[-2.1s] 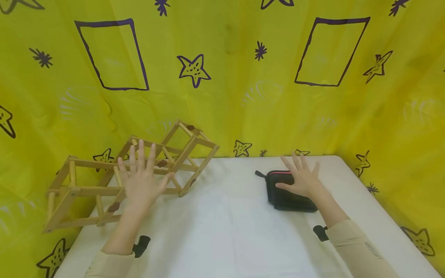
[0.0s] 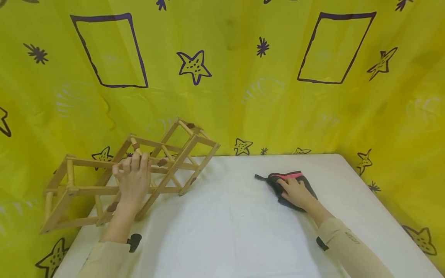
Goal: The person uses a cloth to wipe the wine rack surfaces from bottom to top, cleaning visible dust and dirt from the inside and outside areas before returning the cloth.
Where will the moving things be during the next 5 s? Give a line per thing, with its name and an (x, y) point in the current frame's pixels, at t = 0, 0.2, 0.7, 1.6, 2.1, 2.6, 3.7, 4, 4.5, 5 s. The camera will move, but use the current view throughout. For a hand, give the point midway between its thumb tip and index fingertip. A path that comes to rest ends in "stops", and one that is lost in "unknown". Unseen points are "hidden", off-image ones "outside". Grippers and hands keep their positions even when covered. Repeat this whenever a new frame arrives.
wooden lattice wine rack: (133, 177) (133, 178) (151, 175) (186, 177) (201, 180) (206, 180) stops
black cloth with pink stripe: (291, 190) (292, 190) (300, 185) (306, 166) (305, 159) (302, 156) (274, 149) (270, 148) (271, 148) (280, 156)
left hand: (149, 158) (149, 158) (163, 161) (195, 171) (209, 175) (200, 175) (161, 179) stops
right hand: (284, 189) (285, 188) (294, 181) (303, 163) (303, 159) (300, 157) (275, 154) (272, 152) (270, 152) (278, 155)

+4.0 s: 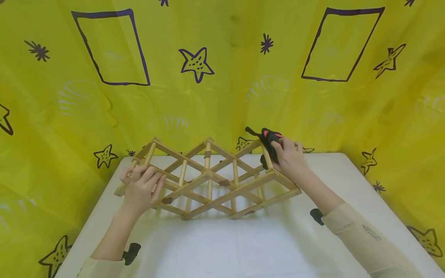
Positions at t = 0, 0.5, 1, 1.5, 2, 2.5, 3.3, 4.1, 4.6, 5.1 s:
wooden lattice wine rack: (208, 179) (208, 179) (208, 178) (208, 178) (208, 179) (208, 178) (210, 175) (224, 164) stops
black cloth with pink stripe: (274, 148) (274, 148) (284, 156) (284, 155) (284, 155) (282, 154) (312, 159) (285, 170) (259, 174) (257, 167)
left hand: (165, 178) (166, 178) (166, 178) (166, 178) (166, 177) (167, 180) (171, 176) (190, 164) stops
right hand: (276, 151) (274, 151) (281, 154) (281, 155) (280, 155) (278, 156) (305, 149) (280, 164) (249, 171) (244, 167)

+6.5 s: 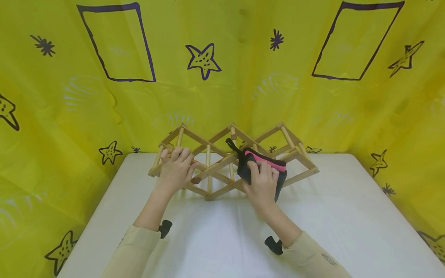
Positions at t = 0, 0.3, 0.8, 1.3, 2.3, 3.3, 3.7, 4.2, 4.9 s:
black cloth with pink stripe: (263, 172) (266, 176) (260, 171) (262, 171) (291, 185) (288, 198) (286, 198) (284, 197) (279, 199)
right hand: (250, 170) (252, 173) (246, 170) (248, 170) (281, 188) (275, 201) (273, 201) (272, 199) (263, 201)

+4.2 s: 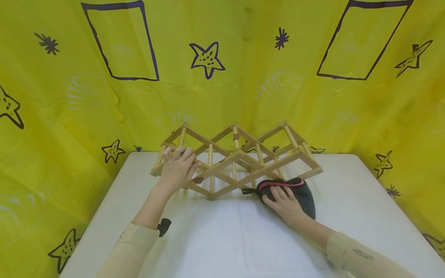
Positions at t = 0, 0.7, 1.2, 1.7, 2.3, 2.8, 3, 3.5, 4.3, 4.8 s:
black cloth with pink stripe: (288, 198) (282, 199) (282, 200) (290, 197) (279, 201) (297, 195) (302, 192) (287, 197) (296, 194) (280, 201)
right hand: (275, 199) (266, 202) (267, 203) (273, 199) (263, 206) (282, 201) (288, 197) (274, 203) (283, 199) (266, 205)

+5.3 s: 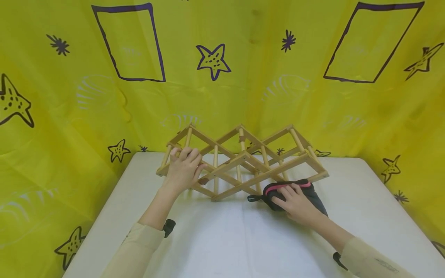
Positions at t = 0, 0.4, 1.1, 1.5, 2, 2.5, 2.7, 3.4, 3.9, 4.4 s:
black cloth with pink stripe: (295, 198) (297, 198) (293, 184) (283, 153) (269, 136) (261, 132) (258, 131) (256, 130) (256, 129) (256, 124)
right hand: (283, 203) (285, 205) (281, 196) (269, 167) (258, 148) (249, 144) (246, 142) (243, 143) (242, 142) (244, 136)

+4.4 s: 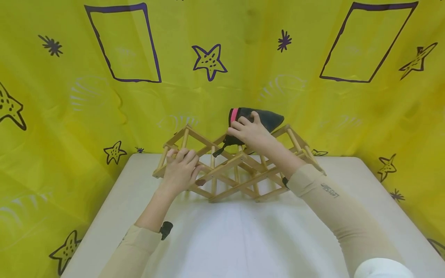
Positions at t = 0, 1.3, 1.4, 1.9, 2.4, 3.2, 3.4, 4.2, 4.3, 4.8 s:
black cloth with pink stripe: (252, 124) (256, 130) (256, 129) (258, 120) (258, 126) (258, 127) (258, 125) (259, 127) (260, 124) (265, 120)

